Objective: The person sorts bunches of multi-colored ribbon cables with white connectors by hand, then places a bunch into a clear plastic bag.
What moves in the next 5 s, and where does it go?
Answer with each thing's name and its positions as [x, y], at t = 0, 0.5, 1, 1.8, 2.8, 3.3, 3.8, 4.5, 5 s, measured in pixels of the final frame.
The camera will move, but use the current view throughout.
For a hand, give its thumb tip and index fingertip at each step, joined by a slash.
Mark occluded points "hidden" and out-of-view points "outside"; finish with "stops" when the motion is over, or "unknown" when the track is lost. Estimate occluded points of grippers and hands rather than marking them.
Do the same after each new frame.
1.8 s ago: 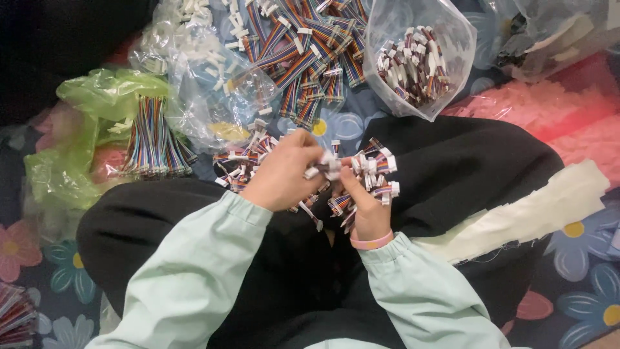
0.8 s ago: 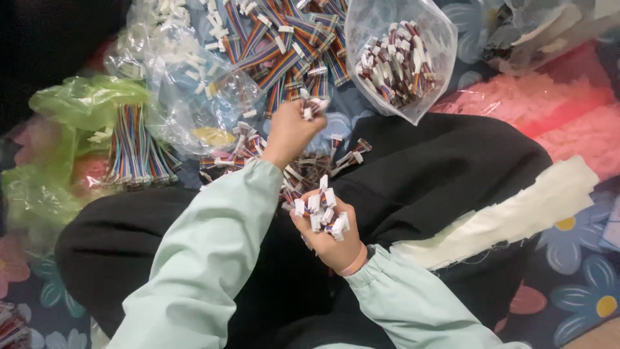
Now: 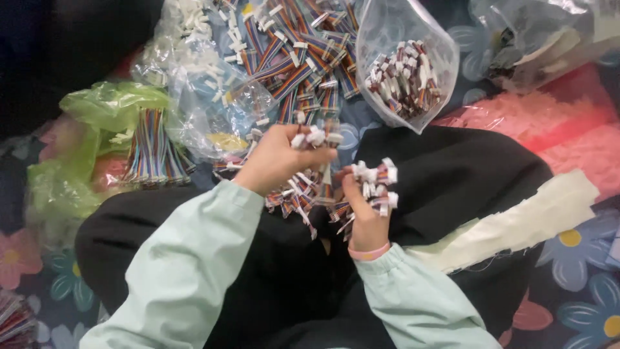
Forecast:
large bunch of ribbon cables with white connectors: [369, 191] [368, 183] [360, 185] [356, 187] [334, 193] [378, 179] stops
small bunch of ribbon cables with white connectors: [316, 142] [325, 186] [315, 206] [291, 157] hidden hidden hidden hidden hidden
left hand: [332, 155]/[325, 154] [327, 183]/[339, 166] [311, 182]/[338, 166] [316, 152]/[314, 161] [342, 190]/[287, 126] [248, 142]/[243, 147] [253, 141]/[252, 141] [300, 167]/[285, 166] [301, 171]/[294, 173]
right hand: [344, 178]/[346, 175] [335, 176]/[346, 162] [348, 175]/[337, 164] [325, 178]/[329, 168] [328, 218]/[324, 186] [349, 178]/[359, 174] [342, 172]/[357, 170] [340, 176]/[353, 171] [339, 176]/[356, 171]

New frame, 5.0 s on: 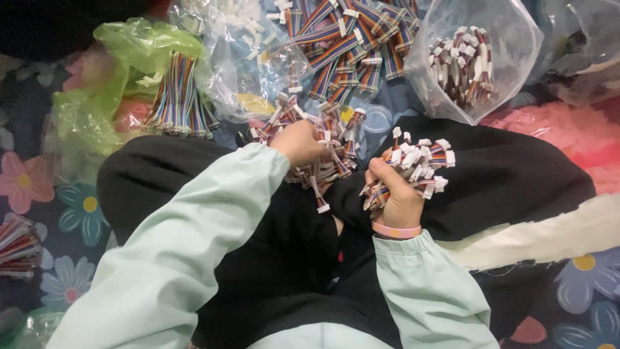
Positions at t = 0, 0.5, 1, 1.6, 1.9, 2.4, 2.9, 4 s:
handful of ribbon cables with white connectors: hidden hidden [337, 122] [355, 128] [347, 127] [341, 116] [333, 138] [342, 108]
left hand: [325, 153]/[316, 154] [314, 147]/[316, 147] [327, 131]/[328, 129] [336, 129]/[346, 122] [339, 137]/[359, 125] [328, 125]/[335, 74] [333, 152]/[314, 145] [341, 131]/[338, 125]
right hand: [371, 161]/[389, 159] [368, 161]/[386, 159] [371, 160]/[389, 158] [379, 152]/[394, 153] [361, 153]/[372, 152] [367, 151]/[385, 150] [372, 149]/[386, 150] [380, 149]/[394, 149]

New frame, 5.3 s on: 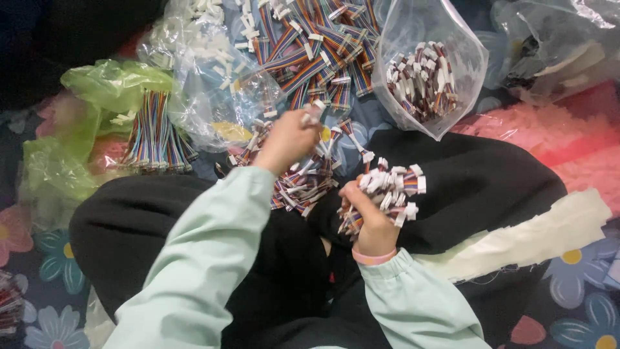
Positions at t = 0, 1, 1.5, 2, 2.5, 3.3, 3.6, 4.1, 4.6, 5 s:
large bunch of ribbon cables with white connectors: [386, 194] [320, 229] [317, 229] [318, 227] [326, 213] [336, 209] [339, 208] [340, 207] [340, 207] [350, 207]
handful of ribbon cables with white connectors: [312, 117] [346, 140] [325, 111] [328, 140] [286, 119] [302, 128] [280, 113] [293, 129] [288, 112] [309, 149]
left hand: [315, 134]/[320, 130] [333, 142]/[336, 134] [324, 130]/[324, 127] [326, 153]/[321, 149] [277, 139]/[271, 132] [303, 152]/[293, 132] [290, 142]/[280, 138] [288, 147]/[279, 143] [296, 140]/[281, 116] [297, 158]/[293, 156]
right hand: [340, 191]/[348, 194] [337, 220]/[301, 222] [304, 237]/[295, 224] [335, 221]/[291, 228] [342, 214]/[303, 211] [308, 219]/[301, 212] [303, 215]/[310, 217] [301, 214]/[311, 216] [301, 215]/[311, 218] [309, 214]/[316, 213]

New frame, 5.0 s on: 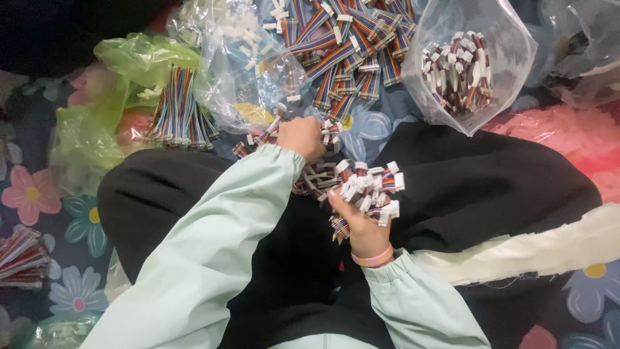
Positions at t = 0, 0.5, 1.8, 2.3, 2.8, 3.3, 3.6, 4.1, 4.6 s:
large bunch of ribbon cables with white connectors: [368, 195] [389, 188] [374, 177] [387, 174] [395, 173] [377, 178] [369, 176] [370, 172] [352, 170]
handful of ribbon cables with white connectors: [329, 134] [329, 101] [280, 109] [336, 144] [326, 132] [350, 155] hidden hidden hidden
left hand: [316, 142]/[312, 140] [343, 126]/[335, 113] [306, 105]/[299, 98] [360, 164]/[352, 148] [353, 154]/[343, 133] [373, 172]/[355, 109] [372, 177]/[340, 109] [347, 177]/[352, 155] [359, 222]/[330, 144]
right hand: [326, 198]/[333, 198] [349, 180]/[362, 181] [335, 182]/[355, 161] [349, 175]/[366, 151] [358, 170]/[371, 147] [360, 185]/[352, 163] [349, 197]/[345, 171] [338, 191]/[346, 164] [328, 203]/[342, 163]

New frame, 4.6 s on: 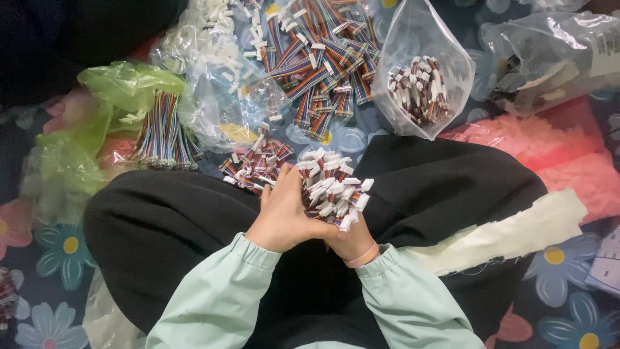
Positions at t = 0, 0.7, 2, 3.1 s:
large bunch of ribbon cables with white connectors: [332, 189] [338, 185] [399, 166] [383, 132]
clear plastic zip bag of cables: [423, 74] [423, 74] [423, 74] [420, 104]
left hand: [343, 236]/[311, 166] [351, 231]/[317, 174] [402, 227]/[392, 156] [405, 162]/[365, 141]
right hand: [312, 221]/[323, 183] [310, 219]/[317, 186] [342, 264]/[353, 185] [434, 110]/[430, 93]

